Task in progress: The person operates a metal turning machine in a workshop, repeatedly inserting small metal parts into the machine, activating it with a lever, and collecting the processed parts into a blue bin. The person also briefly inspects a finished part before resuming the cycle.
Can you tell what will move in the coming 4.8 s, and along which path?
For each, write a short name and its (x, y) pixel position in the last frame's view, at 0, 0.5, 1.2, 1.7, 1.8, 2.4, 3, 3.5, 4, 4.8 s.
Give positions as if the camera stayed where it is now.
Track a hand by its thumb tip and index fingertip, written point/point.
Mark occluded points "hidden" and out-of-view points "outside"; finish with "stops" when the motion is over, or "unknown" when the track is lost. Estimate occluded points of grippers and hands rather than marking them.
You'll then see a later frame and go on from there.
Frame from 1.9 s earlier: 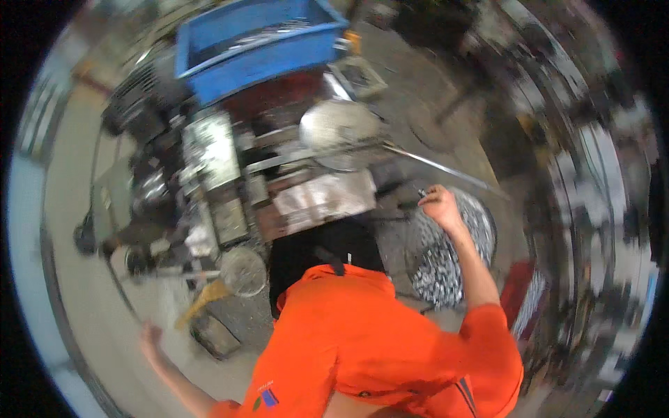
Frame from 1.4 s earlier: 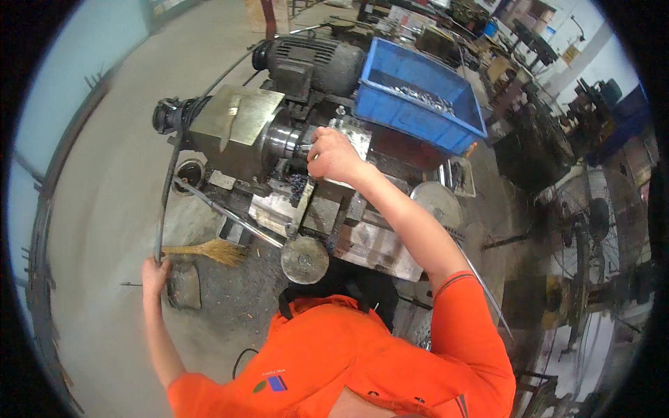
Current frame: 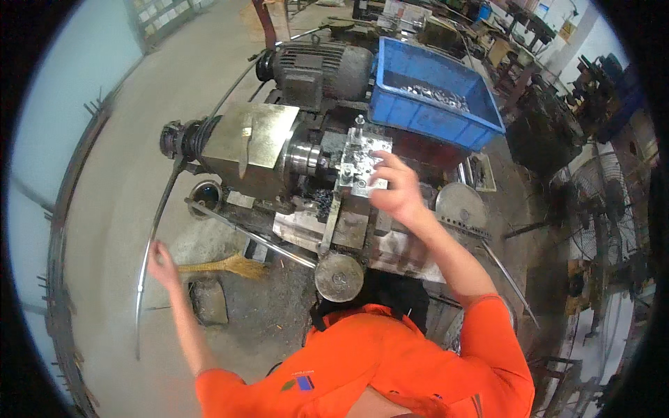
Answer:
long steel clamping lever: (169, 186) (172, 188) (172, 188) (172, 188) (172, 188) (172, 188) (172, 188) (172, 188) (167, 198) (183, 192)
steel lever with large disc: (506, 276) (505, 270) (465, 290) (461, 292) (460, 292) (510, 271) (510, 278) stops
small metal part: (328, 163) (328, 163) (328, 163) (328, 163) (328, 163) (328, 163) (328, 163) (328, 163) (316, 161) (314, 161)
left hand: (167, 247)/(162, 242) (238, 248)/(231, 244) (221, 214)/(223, 218) (220, 214)/(222, 221) (219, 214)/(222, 223) (215, 216)/(222, 221) (259, 250)/(249, 251) (233, 251)/(226, 244) (152, 262)/(146, 270) (182, 272)/(176, 284)
right hand: (376, 192)/(377, 182) (505, 268)/(509, 256) (461, 333)/(460, 336) (451, 338)/(448, 338) (451, 338)/(449, 336) (501, 281)/(518, 267) (452, 304)/(454, 292) (436, 221)/(430, 205) (319, 171)/(322, 165) (318, 177)/(321, 170)

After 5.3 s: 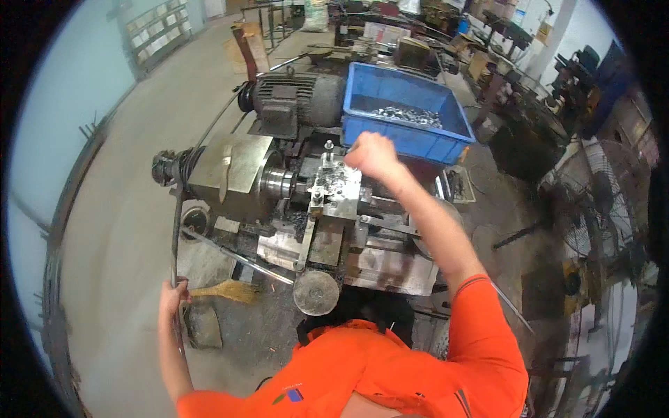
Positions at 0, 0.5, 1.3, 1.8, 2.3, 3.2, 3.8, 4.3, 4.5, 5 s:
long steel clamping lever: (178, 209) (173, 214) (173, 216) (173, 220) (169, 222) (178, 223) (175, 228) (158, 212) (164, 211) (164, 211)
steel lever with large disc: (507, 301) (507, 301) (507, 301) (507, 301) (507, 301) (507, 301) (507, 301) (507, 301) (507, 301) (494, 285)
small metal part: hidden hidden hidden (466, 330) (469, 324) (302, 182) stops
left hand: (184, 282)/(184, 282) (174, 277)/(176, 278) (166, 268)/(167, 269) (167, 271)/(170, 269) (167, 274)/(169, 272) (187, 304)/(176, 301) (168, 304)/(163, 304) (143, 267)/(138, 262) (221, 273)/(215, 266) (224, 264)/(219, 255)
right hand: (353, 157)/(358, 154) (447, 193)/(440, 175) (463, 344)/(468, 341) (464, 335)/(465, 335) (467, 331)/(468, 332) (310, 195)/(310, 187) (304, 189)/(312, 187) (339, 201)/(339, 196) (428, 236)/(424, 229) (500, 300)/(503, 292)

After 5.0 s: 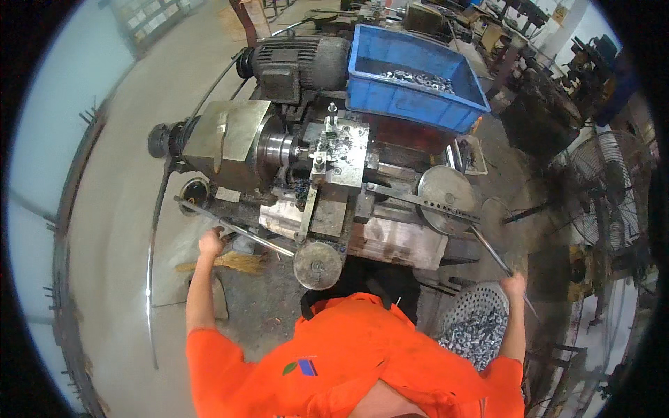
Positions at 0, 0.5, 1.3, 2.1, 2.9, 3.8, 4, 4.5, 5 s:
long steel clamping lever: (162, 188) (162, 188) (162, 188) (162, 188) (162, 188) (161, 181) (176, 178) (176, 174) (161, 182)
steel lever with large disc: (502, 263) (461, 282) (458, 278) (510, 264) stops
small metal part: (303, 152) (303, 152) (303, 152) (303, 152) (303, 152) (292, 150) (291, 150) (391, 84) hidden
left hand: (225, 236)/(220, 228) (212, 205)/(214, 213) (208, 206)/(213, 220) (242, 238)/(231, 237) (237, 252)/(232, 247) (154, 254)/(148, 261) (177, 267)/(169, 271) (184, 252)/(183, 246) (169, 245)/(170, 241)
right hand: (507, 279)/(511, 271) (459, 322)/(460, 323) (457, 323)/(460, 318) (456, 291)/(463, 276) (439, 227)/(436, 211) (298, 169)/(301, 160) (297, 169)/(299, 162) (389, 100)/(387, 89) (495, 256)/(498, 245)

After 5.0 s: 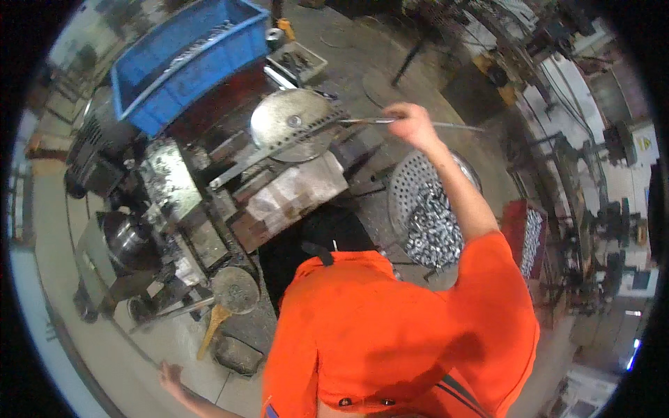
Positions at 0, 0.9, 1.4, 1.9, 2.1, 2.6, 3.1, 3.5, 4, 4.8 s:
long steel clamping lever: (117, 329) (122, 331) (121, 333) (122, 341) (126, 345) (134, 353) (114, 344) (112, 338) stops
steel lever with large disc: (418, 123) (418, 123) (418, 123) (418, 123) (418, 123) (418, 123) (418, 123) (418, 123) (406, 123) (366, 185)
small metal part: hidden (426, 187) (408, 159) (144, 215) stops
left hand: (164, 364)/(163, 360) (160, 360)/(162, 358) (164, 360)/(164, 359) (193, 376)/(187, 379) (199, 378)/(196, 384) (194, 381)/(193, 385) (162, 394)/(160, 394) (201, 306)/(195, 308) (163, 315)/(165, 316) (153, 308)/(160, 308)
right hand: (390, 130)/(386, 117) (427, 196)/(428, 187) (416, 176)/(411, 168) (164, 217)/(154, 210) (159, 219)/(157, 213) (150, 219)/(153, 208) (155, 219)/(150, 217) (314, 132)/(307, 126) (428, 134)/(429, 122) (396, 218)/(397, 214)

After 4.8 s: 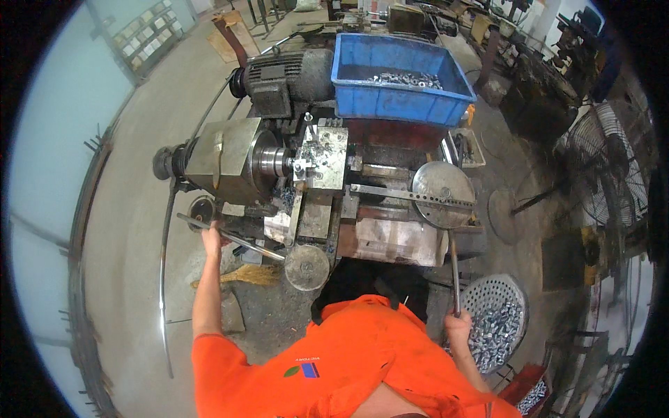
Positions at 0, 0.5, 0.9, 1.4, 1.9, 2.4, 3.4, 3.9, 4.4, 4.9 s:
long steel clamping lever: (169, 205) (169, 205) (169, 205) (169, 205) (169, 205) (167, 200) (178, 202) (172, 221) (178, 213) (175, 215)
steel lever with large disc: (455, 274) (488, 261) (517, 251) stops
small metal part: (290, 162) (290, 162) (290, 162) (290, 162) (290, 162) (280, 163) (349, 107) hidden hidden hidden
left hand: (216, 220)/(220, 226) (214, 222)/(219, 231) (223, 238)/(224, 242) (253, 254)/(244, 255) (225, 255)/(222, 250) (163, 270)/(157, 272) (189, 267)/(189, 264) (177, 271)/(178, 270) (181, 252)/(181, 254) (178, 259)/(177, 262)
right hand: (450, 315)/(452, 314) (499, 286)/(506, 277) (479, 257)/(494, 238) (446, 273)/(448, 261) (365, 186)/(358, 170) (281, 178)/(286, 170) (351, 115)/(354, 109) (410, 237)/(407, 220) (505, 312)/(509, 310) (495, 300)/(501, 299)

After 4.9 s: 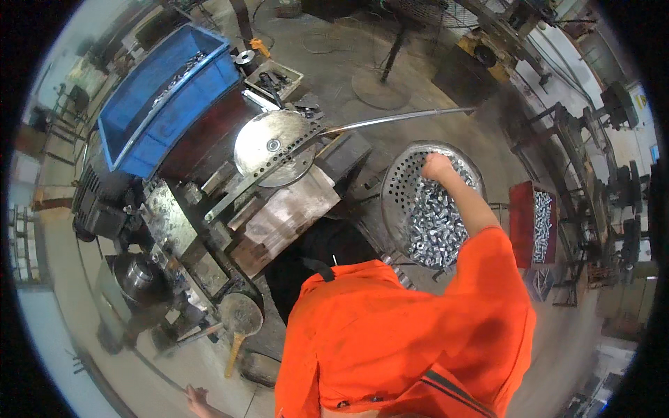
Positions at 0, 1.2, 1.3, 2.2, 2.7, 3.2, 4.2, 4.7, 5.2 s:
steel lever with large disc: (399, 117) (399, 117) (399, 117) (399, 117) (399, 117) (405, 119) (359, 194) (402, 124) (398, 133)
steel tool block slide: (169, 218) (169, 218) (169, 218) (169, 218) (169, 218) (169, 218) (175, 215) (188, 204) (195, 199)
small metal part: (425, 167) (157, 235) (157, 236) (157, 235) (160, 245) stops
left hand: (186, 386)/(189, 387) (219, 394)/(218, 399) (220, 394)/(218, 400) (190, 411)/(188, 412) (219, 331)/(212, 331) (180, 347)/(183, 345) (170, 336)/(177, 336) (171, 335)/(180, 333) (216, 324)/(215, 333)
right hand: (426, 171)/(430, 165) (167, 251)/(164, 249) (165, 251)/(162, 250) (154, 253)/(155, 247) (346, 155)/(339, 146) (416, 127)/(416, 118) (393, 228)/(392, 222) (406, 130)/(406, 112) (370, 204)/(363, 190)

